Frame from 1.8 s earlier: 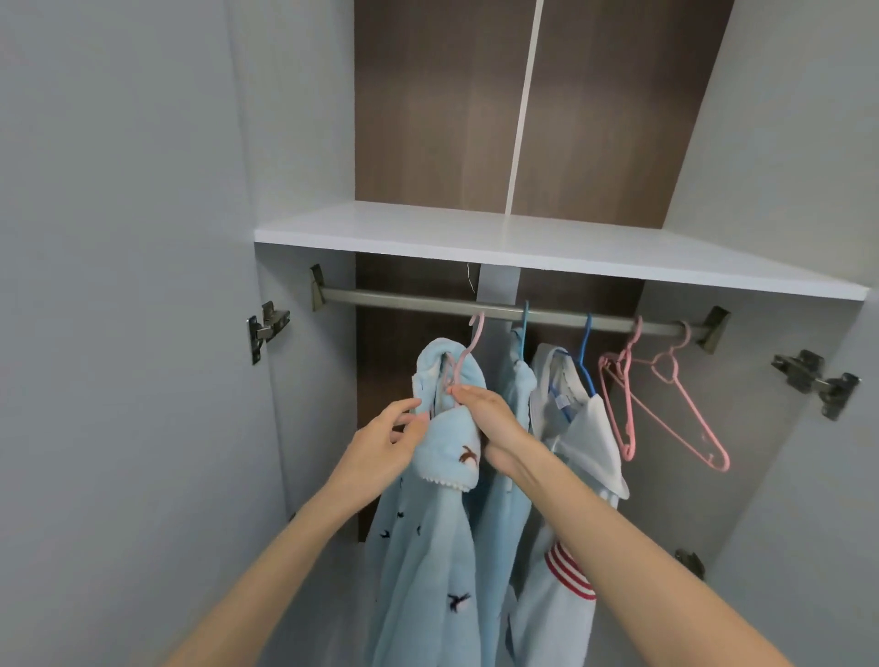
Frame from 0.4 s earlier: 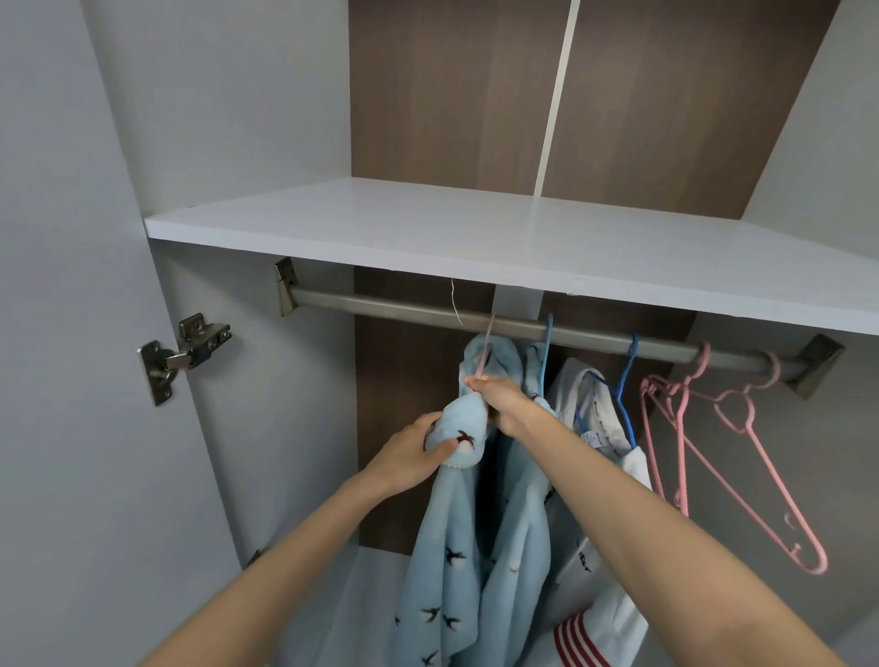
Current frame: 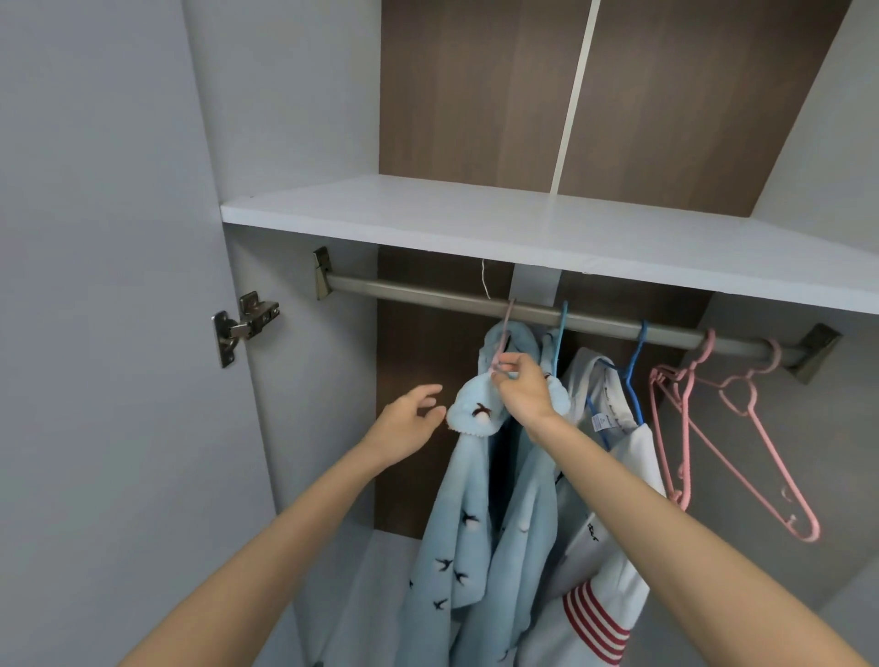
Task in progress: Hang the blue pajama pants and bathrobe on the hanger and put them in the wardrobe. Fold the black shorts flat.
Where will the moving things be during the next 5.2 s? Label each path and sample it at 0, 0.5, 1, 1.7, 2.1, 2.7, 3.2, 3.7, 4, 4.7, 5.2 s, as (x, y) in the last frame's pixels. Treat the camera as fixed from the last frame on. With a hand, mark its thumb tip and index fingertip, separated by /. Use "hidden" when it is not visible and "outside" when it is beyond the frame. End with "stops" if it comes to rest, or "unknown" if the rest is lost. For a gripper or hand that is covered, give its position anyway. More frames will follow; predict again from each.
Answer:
light blue bathrobe on pink hanger: (456, 520) (457, 551) (457, 551) (457, 551) (457, 551) (457, 551) hidden hidden hidden hidden hidden
left hand: (441, 407)/(439, 386) (327, 489)/(339, 452) outside/(222, 650) unknown
right hand: (498, 372)/(498, 358) (435, 532)/(421, 503) outside unknown

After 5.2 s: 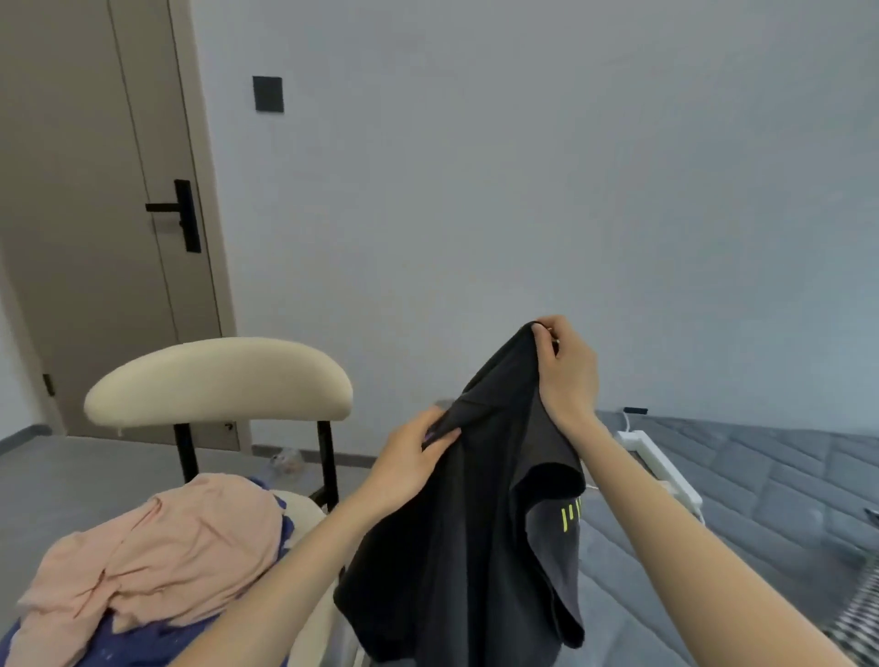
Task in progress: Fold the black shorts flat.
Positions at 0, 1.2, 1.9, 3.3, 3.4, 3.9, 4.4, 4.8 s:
black shorts with yellow print: (474, 516) outside (534, 664) (542, 603) (542, 602) (541, 596) (543, 615) (539, 612)
left hand: (455, 431)/(454, 440) (405, 636)/(378, 603) (407, 587)/(399, 558) outside outside outside outside outside
right hand: (541, 325)/(531, 331) (503, 566)/(468, 534) (520, 545)/(514, 525) outside outside outside outside outside

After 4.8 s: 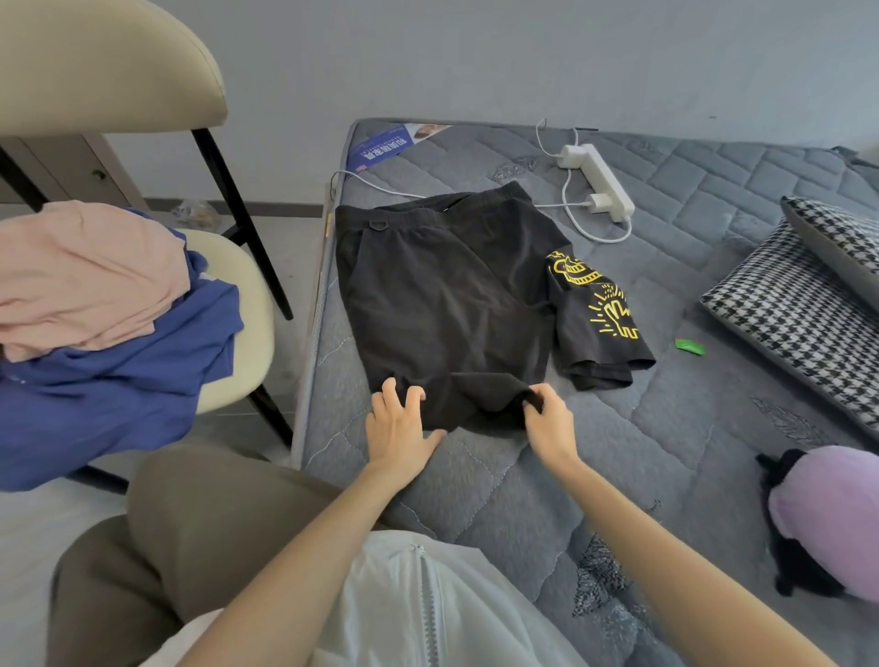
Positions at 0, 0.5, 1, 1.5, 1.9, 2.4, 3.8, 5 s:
black shorts with yellow print: (470, 303) (467, 301) (471, 321) (472, 333) (478, 341) (479, 324) (495, 317) (497, 331)
left hand: (443, 424)/(419, 392) (402, 349)/(414, 347) (405, 436)/(419, 418) (411, 481)/(410, 468) (455, 473)/(436, 457) (582, 377)/(592, 355) (592, 397)/(617, 391) (347, 299)/(346, 300)
right hand: (532, 405)/(522, 399) (587, 391)/(561, 362) (610, 428)/(585, 414) (605, 450)/(577, 438) (637, 432)/(610, 412) (639, 359)/(636, 360) (725, 367)/(722, 343) (392, 328)/(392, 317)

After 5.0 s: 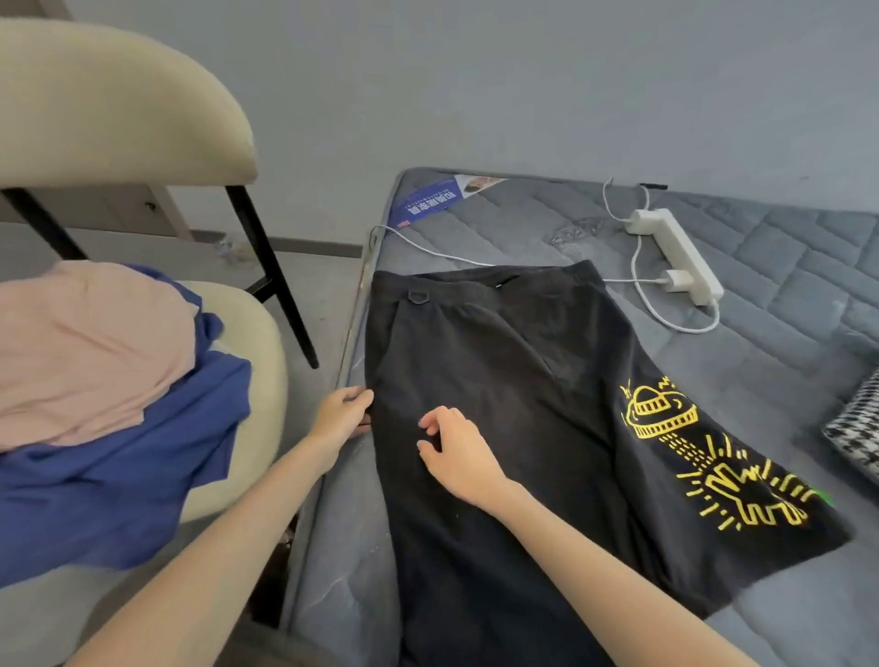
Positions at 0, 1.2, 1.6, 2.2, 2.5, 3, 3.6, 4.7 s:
black shorts with yellow print: (549, 447) (508, 431) (447, 439) (529, 439) (556, 448) (535, 426) (545, 412) (298, 159)
left hand: (370, 393)/(369, 390) (356, 288)/(349, 290) (264, 286)/(258, 294) (429, 213)/(417, 209) (456, 274)/(450, 260) (423, 303)/(406, 323) (456, 253)/(448, 252) unknown
right hand: (419, 440)/(421, 422) (420, 470)/(410, 472) (290, 511)/(272, 508) (620, 408)/(598, 407) (667, 410)/(660, 395) (518, 419)/(534, 377) (535, 407)/(544, 377) unknown

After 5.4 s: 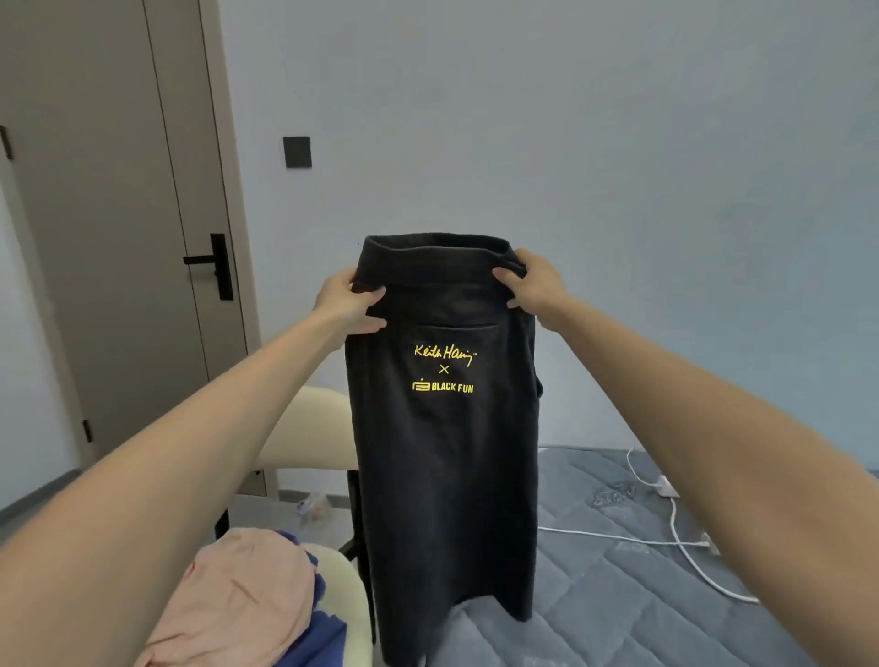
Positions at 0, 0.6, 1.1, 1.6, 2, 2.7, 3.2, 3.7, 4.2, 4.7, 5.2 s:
black shorts with yellow print: (444, 440) (574, 517) outside outside outside outside outside outside outside outside outside
left hand: (386, 288)/(377, 274) (526, 514)/(527, 502) outside outside outside outside outside outside/(510, 660) outside outside outside
right hand: (495, 268)/(497, 267) (652, 490)/(645, 475) outside outside outside outside outside outside/(640, 663) outside outside outside

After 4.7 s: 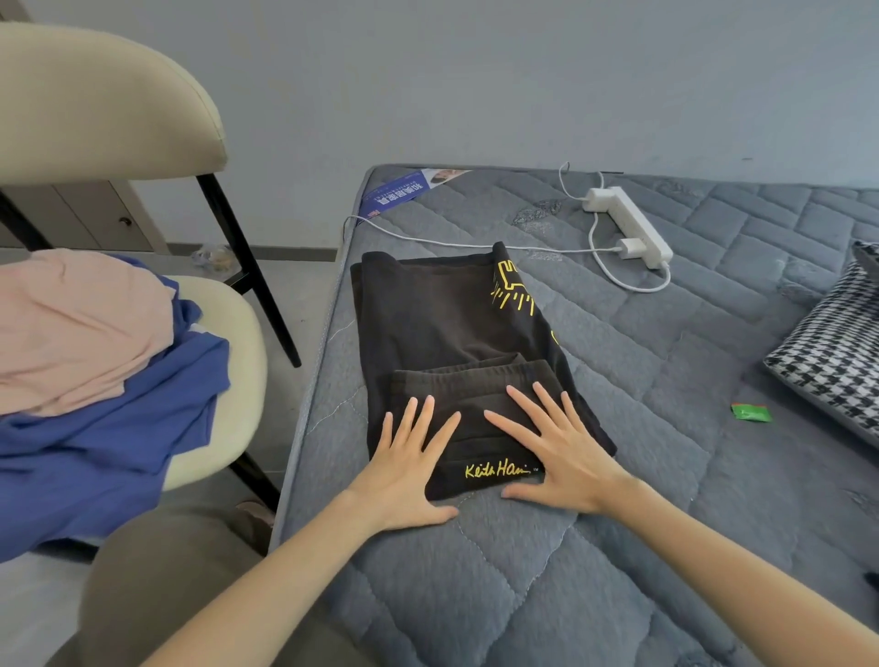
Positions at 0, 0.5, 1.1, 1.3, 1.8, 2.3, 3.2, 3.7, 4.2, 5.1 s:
black shorts with yellow print: (464, 369) (459, 370) (471, 457) (459, 463) (462, 428) (449, 421) (451, 423) (451, 427) (450, 419) (483, 305)
left hand: (459, 505)/(456, 410) (392, 457)/(439, 420) (371, 405)/(383, 422) (366, 405)/(371, 420) (398, 346)/(383, 357) (347, 359)/(350, 367) (412, 386)/(389, 348) (365, 404)/(334, 378) (381, 400)/(353, 378) (424, 345)/(432, 314)
right hand: (499, 483)/(488, 409) (575, 445)/(518, 403) (530, 417)/(511, 433) (507, 411)/(495, 434) (521, 343)/(515, 349) (524, 365)/(534, 348) (483, 387)/(493, 354) (526, 399)/(545, 371) (519, 397)/(543, 368) (511, 336)/(508, 311)

